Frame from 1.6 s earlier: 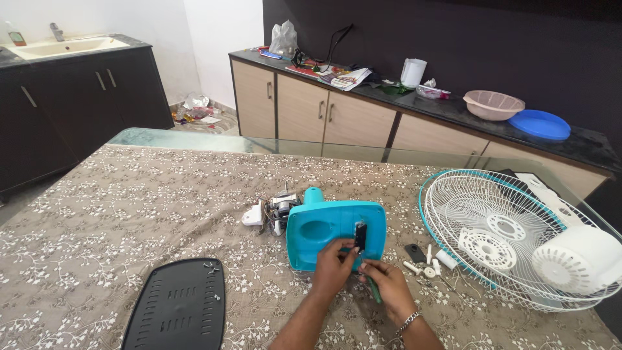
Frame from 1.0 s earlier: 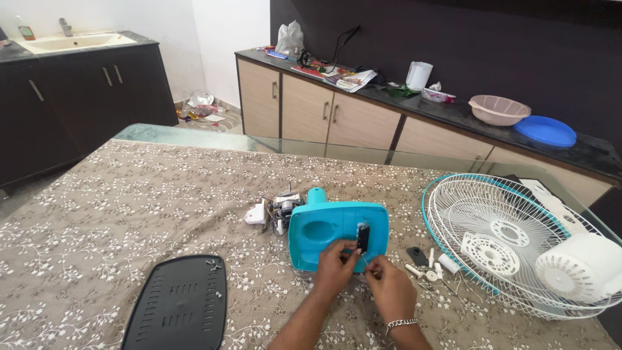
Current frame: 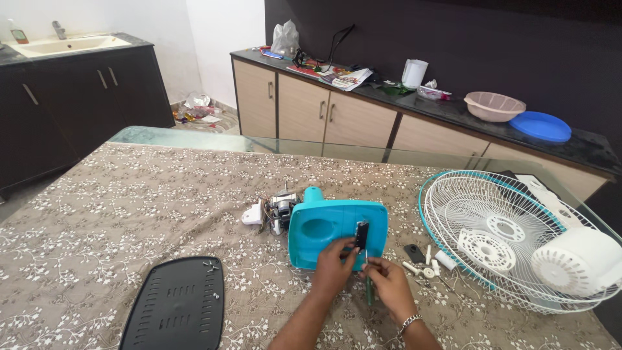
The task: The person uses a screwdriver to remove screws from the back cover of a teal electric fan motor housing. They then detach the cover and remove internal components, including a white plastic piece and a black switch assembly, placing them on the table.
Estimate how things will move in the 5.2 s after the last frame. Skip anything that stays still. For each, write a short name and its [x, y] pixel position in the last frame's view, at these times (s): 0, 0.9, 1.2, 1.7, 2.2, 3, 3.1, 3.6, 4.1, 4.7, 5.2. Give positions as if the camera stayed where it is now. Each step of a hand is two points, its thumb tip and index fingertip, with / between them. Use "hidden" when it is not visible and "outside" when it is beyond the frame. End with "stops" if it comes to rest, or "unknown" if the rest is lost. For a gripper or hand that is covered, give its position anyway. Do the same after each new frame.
green-handled screwdriver: [368, 285] [372, 285] [376, 284] [365, 275] [374, 280] [381, 263] stops
left hand: [357, 251]/[353, 238] [358, 251]/[354, 240] [357, 261]/[357, 250] [359, 259]/[362, 251] [360, 260]/[361, 252] [358, 258]/[362, 251] [360, 257]/[362, 252] [359, 258]/[362, 252] [360, 260]/[364, 250] [360, 260]/[360, 249] [361, 258]/[357, 254]
right hand: [367, 267]/[365, 261] [366, 264]/[358, 264] [365, 263]/[367, 263] [372, 260]/[372, 254] [377, 258]/[369, 260] [370, 256]/[370, 247] [369, 257]/[369, 247] stops

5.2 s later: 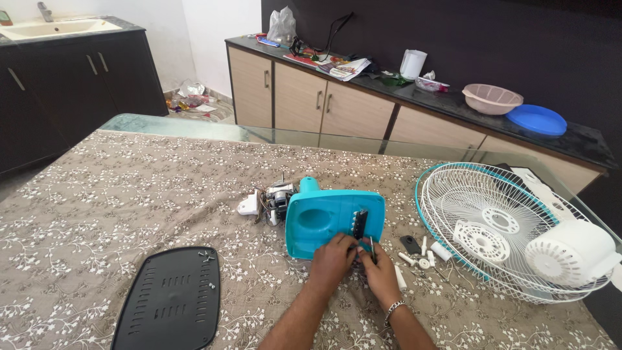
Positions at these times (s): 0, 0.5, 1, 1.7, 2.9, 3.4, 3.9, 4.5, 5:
black switch assembly: [360, 224] [360, 224] [360, 224] [360, 224] [361, 224] [361, 224] [361, 226] [359, 227] [347, 237]
small metal screw: hidden hidden [338, 244] [207, 292] [210, 287] stops
left hand: [356, 249]/[353, 245] [356, 251]/[356, 243] [339, 249]/[338, 239] [203, 302]/[204, 293] [312, 225]/[293, 208] [311, 228]/[284, 204] [310, 228]/[284, 204] [308, 228]/[284, 204] [330, 243]/[323, 227]
right hand: [361, 249]/[362, 241] [360, 249]/[362, 240] [362, 248]/[363, 242] [360, 242]/[359, 240] [347, 233]/[374, 217] [349, 231]/[368, 218] [351, 231]/[369, 217] [349, 233]/[362, 219] [350, 244]/[356, 225]

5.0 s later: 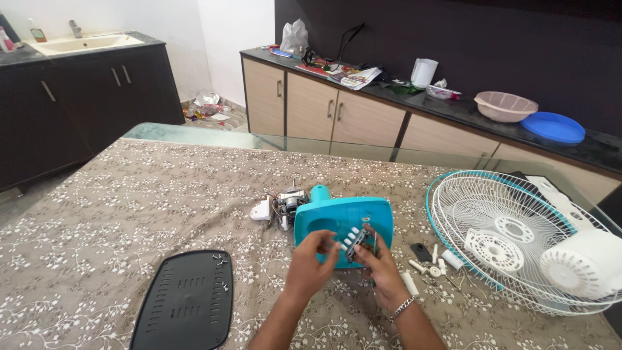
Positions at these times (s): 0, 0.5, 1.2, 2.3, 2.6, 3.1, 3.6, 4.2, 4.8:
black switch assembly: [356, 242] [362, 247] [350, 249] [352, 248] [380, 269] [457, 278] [448, 290] [449, 299] [449, 299]
teal fan base housing: [343, 229] [343, 229] [343, 229] [343, 229] [343, 229] [343, 229] [345, 231] [347, 232] [355, 222]
white capacitor with wires: [410, 284] [410, 284] [410, 284] [410, 284] [410, 284] [410, 284] [410, 284] [400, 282] [371, 271]
left hand: [339, 247]/[331, 231] [350, 263]/[350, 243] [347, 259]/[343, 243] [353, 260]/[347, 244] [373, 282]/[373, 261] [327, 243]/[313, 236] [313, 241]/[301, 224] [329, 253]/[301, 218] [336, 248]/[315, 214]
right hand: [358, 249]/[364, 230] [377, 244]/[371, 240] [376, 248]/[370, 245] [408, 276]/[414, 267] [384, 269]/[388, 253] [448, 274]/[458, 262] [441, 300]/[443, 276] [389, 283]/[392, 275] [366, 243]/[361, 249]

